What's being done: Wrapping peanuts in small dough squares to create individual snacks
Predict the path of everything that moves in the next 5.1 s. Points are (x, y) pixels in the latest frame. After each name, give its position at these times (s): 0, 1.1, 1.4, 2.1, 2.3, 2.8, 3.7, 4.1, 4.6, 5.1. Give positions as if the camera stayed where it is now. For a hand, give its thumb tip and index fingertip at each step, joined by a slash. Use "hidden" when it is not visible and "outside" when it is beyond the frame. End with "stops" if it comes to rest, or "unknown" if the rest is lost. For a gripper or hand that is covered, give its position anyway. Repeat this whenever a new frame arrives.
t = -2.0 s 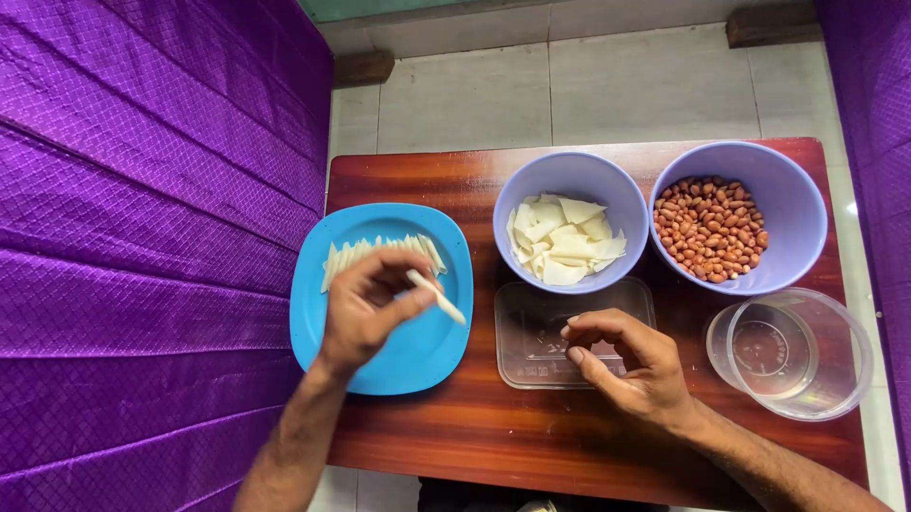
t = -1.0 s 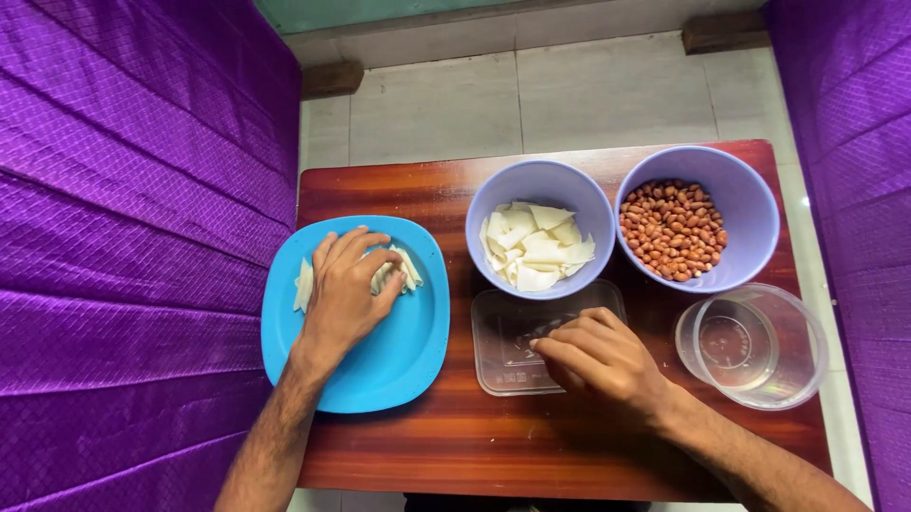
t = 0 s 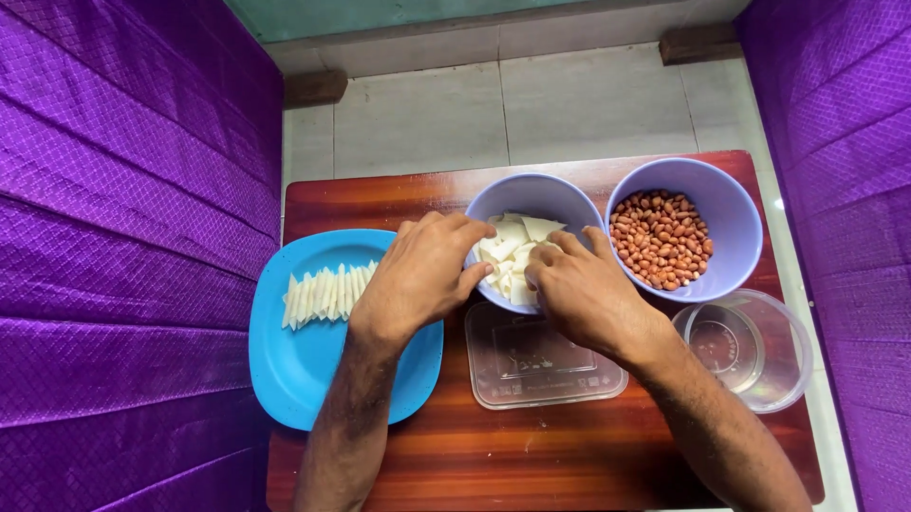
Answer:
thin white dough square: hidden (500, 237) (523, 249) (528, 235) (523, 235) (522, 241) (522, 253) (523, 259) (537, 280) (527, 273)
left hand: (486, 269)/(489, 236) (492, 258)/(502, 223) (506, 291)/(521, 208) (506, 251)/(503, 224) (496, 239)/(498, 212) (477, 258)/(487, 254) (523, 268)/(522, 234) (524, 260)/(519, 237) (529, 289)/(528, 245) (511, 257)/(502, 261)
right hand: (539, 286)/(537, 277) (526, 248)/(500, 240) (531, 296)/(530, 269) (555, 231)/(555, 214) (555, 244)/(552, 236) (558, 266)/(554, 260) (534, 264)/(516, 252) (534, 268)/(536, 257) (550, 260)/(547, 250) (539, 271)/(536, 259)

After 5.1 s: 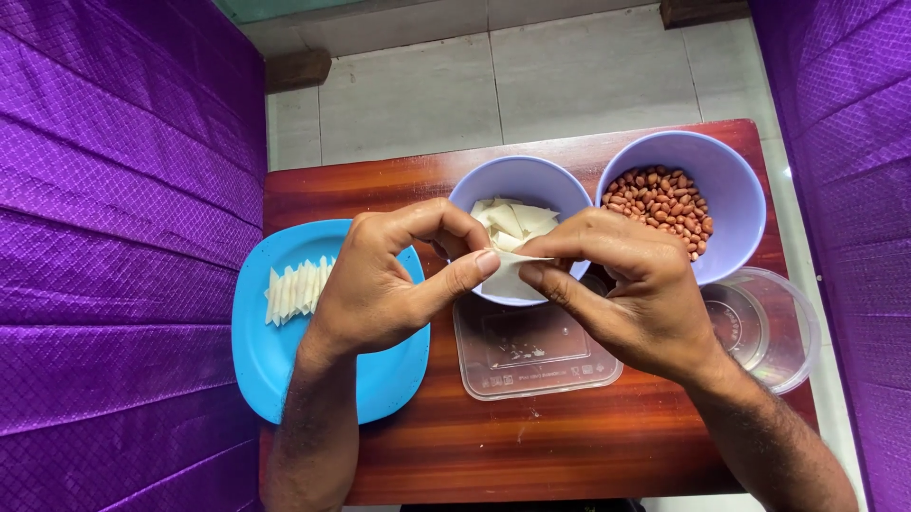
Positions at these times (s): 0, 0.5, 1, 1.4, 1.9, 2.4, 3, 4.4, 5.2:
thin white dough square: (512, 273) (516, 246) (522, 246) (521, 264) (524, 272) (527, 286) (526, 284) (524, 279) (532, 275)
left hand: (494, 257)/(484, 261) (501, 277)/(488, 280) (518, 285)/(500, 257) (503, 253)/(499, 227) (511, 260)/(505, 249) (515, 276)/(517, 265) (517, 282)/(511, 280) (506, 276)/(502, 257) (514, 277)/(507, 261)
right hand: (526, 269)/(522, 257) (531, 297)/(525, 245) (539, 269)/(537, 245) (539, 269)/(559, 208) (540, 263)/(540, 247) (546, 268)/(543, 255) (530, 287)/(523, 267) (569, 280)/(567, 263) (568, 272)/(556, 252)

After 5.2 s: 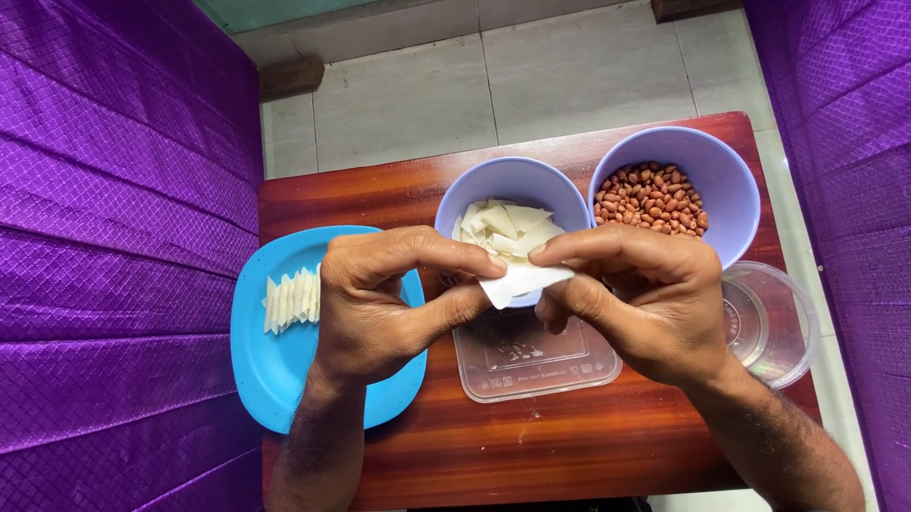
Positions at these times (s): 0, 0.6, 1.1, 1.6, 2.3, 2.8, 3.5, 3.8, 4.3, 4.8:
thin white dough square: (518, 282) (515, 303) (523, 318) (518, 311) (527, 287) (532, 286) (530, 301) (524, 300) (520, 286) (531, 285)
left hand: (500, 284)/(492, 269) (493, 313)/(499, 323) (509, 317)/(511, 332) (521, 322)/(516, 266) (513, 303)/(501, 276) (501, 296)/(496, 281) (498, 303)/(501, 301) (496, 307)/(497, 272) (493, 275)/(488, 260) (501, 274)/(499, 255)
right hand: (555, 277)/(543, 257) (551, 301)/(536, 289) (537, 313)/(516, 298) (543, 301)/(526, 303) (550, 278)/(539, 264) (544, 290)/(528, 274) (550, 303)/(535, 297) (551, 300)/(537, 305) (538, 292)/(529, 296) (540, 285)/(541, 251)

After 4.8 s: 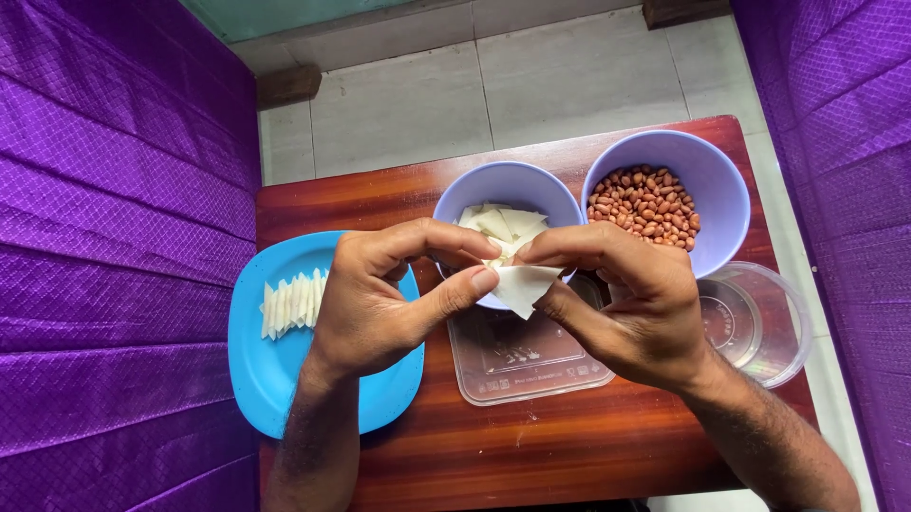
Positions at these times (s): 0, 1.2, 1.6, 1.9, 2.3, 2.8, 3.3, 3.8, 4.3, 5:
left hand: (493, 275)/(491, 257) (508, 282)/(498, 252) (511, 281)/(502, 254) (508, 282)/(498, 252) (508, 284)/(502, 253) (511, 284)/(505, 256) (503, 282)/(497, 249) (499, 271)/(484, 250) (508, 284)/(491, 251) (503, 270)/(496, 261)
right hand: (531, 286)/(532, 252) (518, 274)/(521, 246) (530, 257)/(526, 245) (568, 232)/(553, 226) (535, 254)/(534, 252) (525, 265)/(527, 258) (547, 257)/(537, 215) (532, 273)/(521, 236) (550, 270)/(535, 255) (521, 284)/(519, 266)

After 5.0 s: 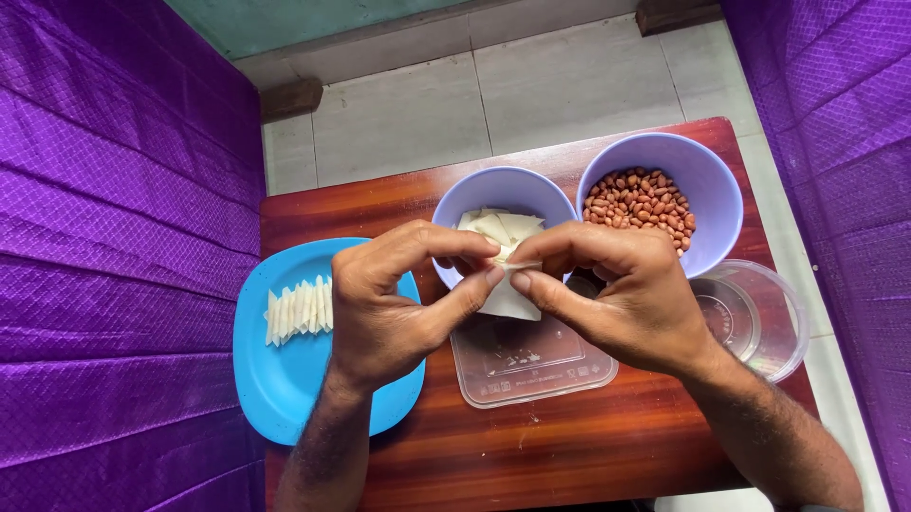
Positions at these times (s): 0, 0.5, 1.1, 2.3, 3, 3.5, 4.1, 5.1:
thin white dough square: (511, 289) (501, 337) (521, 337) (530, 323) stops
lavender bowl of dough squares: (505, 239) (505, 239) (510, 226) (487, 204) stops
left hand: (498, 267)/(490, 258) (479, 252)/(467, 243) (483, 307)/(483, 288) (555, 374)/(538, 350) (587, 403)/(578, 366) (630, 233)/(636, 209) (640, 219)/(644, 190) (644, 168)/(664, 168)
right hand: (516, 281)/(514, 263) (531, 347)/(542, 351) (542, 363)/(548, 357) (702, 230)/(674, 189) (670, 232)/(642, 216) (711, 183)/(686, 176) (723, 186)/(704, 182) (719, 178)/(718, 176)

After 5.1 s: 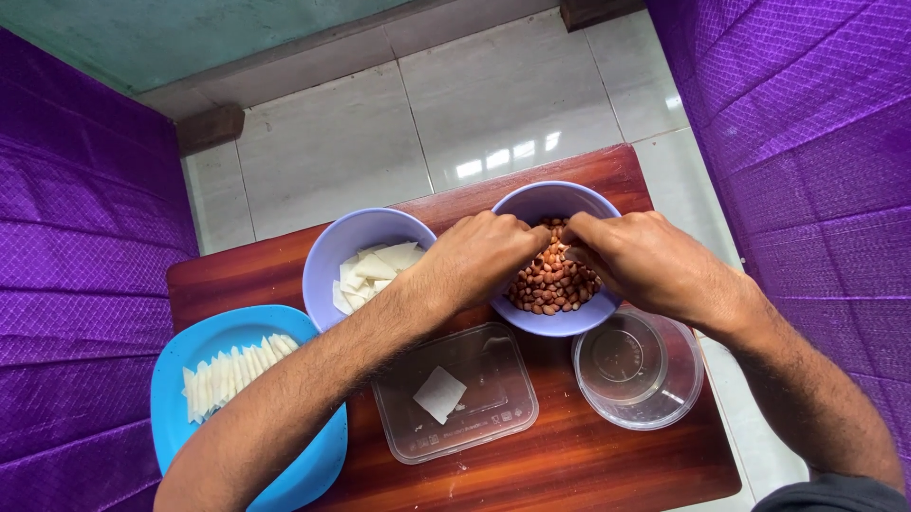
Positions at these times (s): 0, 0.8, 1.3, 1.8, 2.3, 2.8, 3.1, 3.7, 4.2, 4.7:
reddish-brown peanut: hidden hidden hidden hidden hidden (557, 255) (562, 261) (572, 268) (470, 462) (423, 426)
left hand: (512, 246)/(533, 242) (539, 242)/(538, 241) (525, 234)/(516, 235) (520, 219)/(505, 219) (530, 225)/(509, 221) (526, 221)/(508, 221) (531, 224)/(514, 220) (503, 273)/(495, 264) (421, 442)/(417, 444) (420, 436)/(416, 434)
right hand: (583, 255)/(583, 251) (574, 248)/(579, 250) (540, 295)/(536, 287) (530, 288)/(528, 287) (528, 294)/(541, 283) (568, 266)/(553, 251) (570, 264)/(564, 259) (564, 275)/(566, 277) (474, 464)/(459, 459) (432, 426)/(425, 430)

